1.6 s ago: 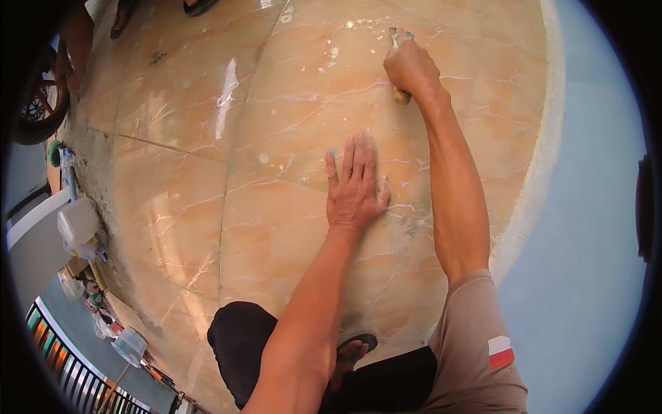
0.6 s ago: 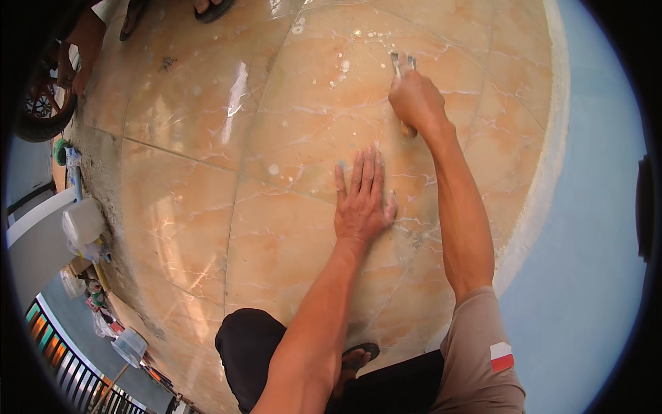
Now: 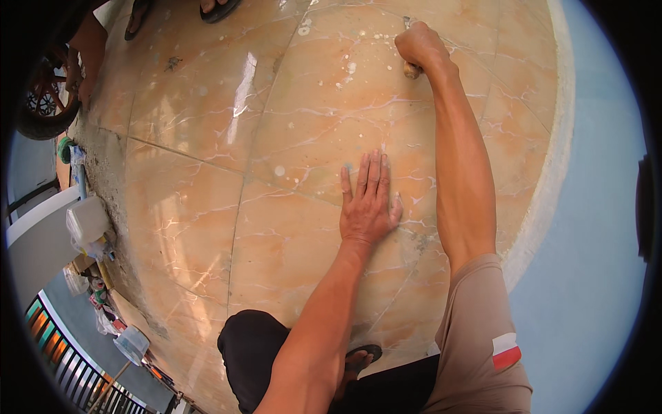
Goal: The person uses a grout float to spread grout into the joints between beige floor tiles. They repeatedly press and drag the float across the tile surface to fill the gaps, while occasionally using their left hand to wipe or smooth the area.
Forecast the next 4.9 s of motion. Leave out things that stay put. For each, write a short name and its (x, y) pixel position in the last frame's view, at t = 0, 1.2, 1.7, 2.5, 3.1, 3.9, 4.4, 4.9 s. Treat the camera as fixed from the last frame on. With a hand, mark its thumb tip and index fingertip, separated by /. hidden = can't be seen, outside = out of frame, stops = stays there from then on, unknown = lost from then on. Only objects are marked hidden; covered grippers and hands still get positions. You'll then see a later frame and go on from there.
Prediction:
metal scraper with wooden handle: (412, 47) (456, 80) (492, 111) (453, 106) (441, 164) (484, 206) (402, 188) (375, 221)
right hand: (406, 47)/(410, 40) (450, 72)/(454, 60) (481, 107)/(498, 114) (446, 118)/(460, 103) (437, 167)/(450, 144) (477, 207)/(485, 205) (396, 204)/(402, 185) (251, 268)/(243, 250)

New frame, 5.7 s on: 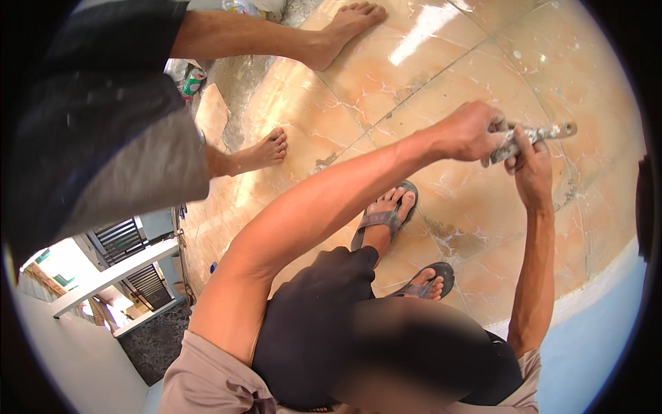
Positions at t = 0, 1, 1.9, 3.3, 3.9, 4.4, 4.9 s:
metal scraper with wooden handle: (528, 138) (620, 162) (573, 129) (593, 108) (583, 112) (585, 108) (601, 125)
left hand: (508, 140)/(496, 145) (429, 117)/(425, 63) (426, 115)/(425, 59) (439, 120)/(444, 57) (440, 118)/(446, 57) stops
right hand: (517, 128)/(506, 128) (607, 140)/(603, 146) (564, 124)/(562, 133) (566, 89)/(566, 101) (566, 100)/(566, 108) (567, 95)/(567, 103) (576, 105)/(576, 115)

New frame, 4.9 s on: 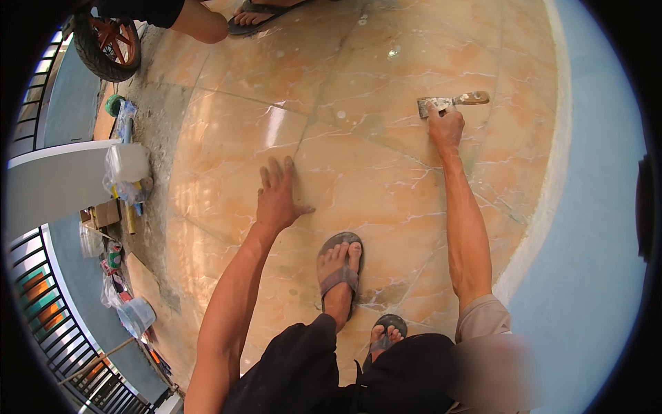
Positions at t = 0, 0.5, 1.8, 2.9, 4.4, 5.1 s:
metal scraper with wooden handle: (453, 101) (441, 90) (383, 96) (376, 92) (378, 72) (367, 109)
right hand: (420, 107)/(425, 114) (405, 107)/(408, 107) (378, 103)/(384, 103) (358, 108)/(367, 112) (360, 89)/(365, 91) (353, 132)/(358, 134)

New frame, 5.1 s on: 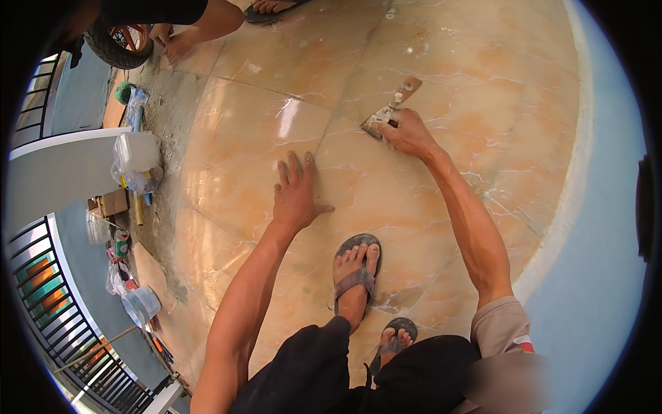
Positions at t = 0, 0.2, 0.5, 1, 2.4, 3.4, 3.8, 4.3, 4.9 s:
metal scraper with wooden handle: (393, 106) (446, 157) (447, 177) (435, 173) (429, 191) (434, 154) (458, 92) (449, 79) (443, 125)
left hand: (328, 210)/(307, 155) (326, 210)/(305, 154) (328, 200)/(307, 151) (438, 198)/(428, 183) (375, 122)/(360, 93) stops
right hand: (378, 129)/(382, 131) (433, 142)/(430, 135) (451, 166)/(446, 147) (438, 163)/(434, 142) (427, 174)/(436, 157) (433, 135)/(445, 122) (455, 84)/(464, 75) (445, 73)/(452, 66) (436, 117)/(444, 105)

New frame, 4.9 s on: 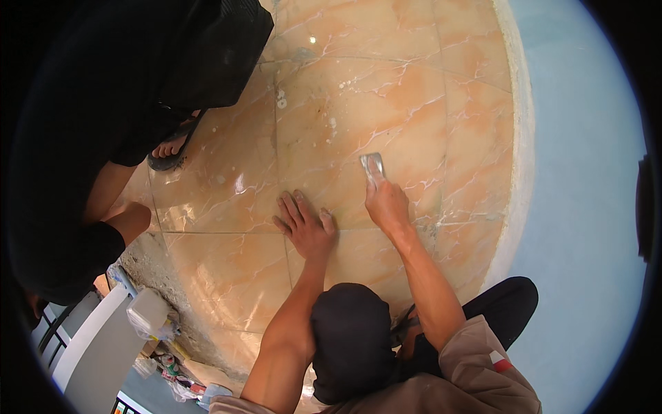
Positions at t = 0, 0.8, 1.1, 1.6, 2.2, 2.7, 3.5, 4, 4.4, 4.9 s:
metal scraper with wooden handle: (380, 186) (364, 161) (367, 234) (370, 213) (405, 147) (392, 126) (423, 235) (404, 237) (379, 207) (371, 179)
right hand: (371, 183)/(374, 162) (357, 167)/(360, 144) (358, 234)/(360, 212) (364, 211)/(366, 186) (398, 151)/(400, 136) (382, 125)/(386, 107) (418, 232)/(433, 215) (396, 233)/(401, 213) (372, 206)/(370, 185) (363, 179)/(360, 154)

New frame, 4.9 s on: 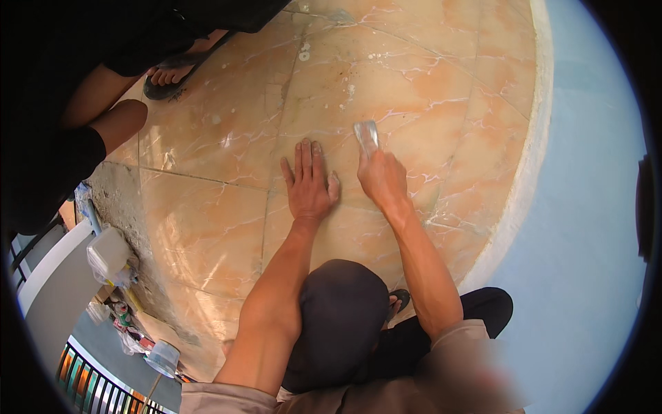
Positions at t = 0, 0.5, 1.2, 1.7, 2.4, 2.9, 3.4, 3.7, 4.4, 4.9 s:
metal scraper with wooden handle: (373, 157) (371, 184) (362, 116) (367, 101) (370, 129) (388, 81) (374, 105) (387, 91) (389, 77) (382, 125)
right hand: (365, 155)/(369, 129) (365, 182)/(365, 158) (354, 114)/(357, 99) (358, 106)/(367, 77) (363, 128)/(370, 103) (380, 84)/(385, 67) (369, 94)/(375, 80) (379, 87)/(382, 76) (381, 72)/(386, 70) (376, 111)/(379, 98)

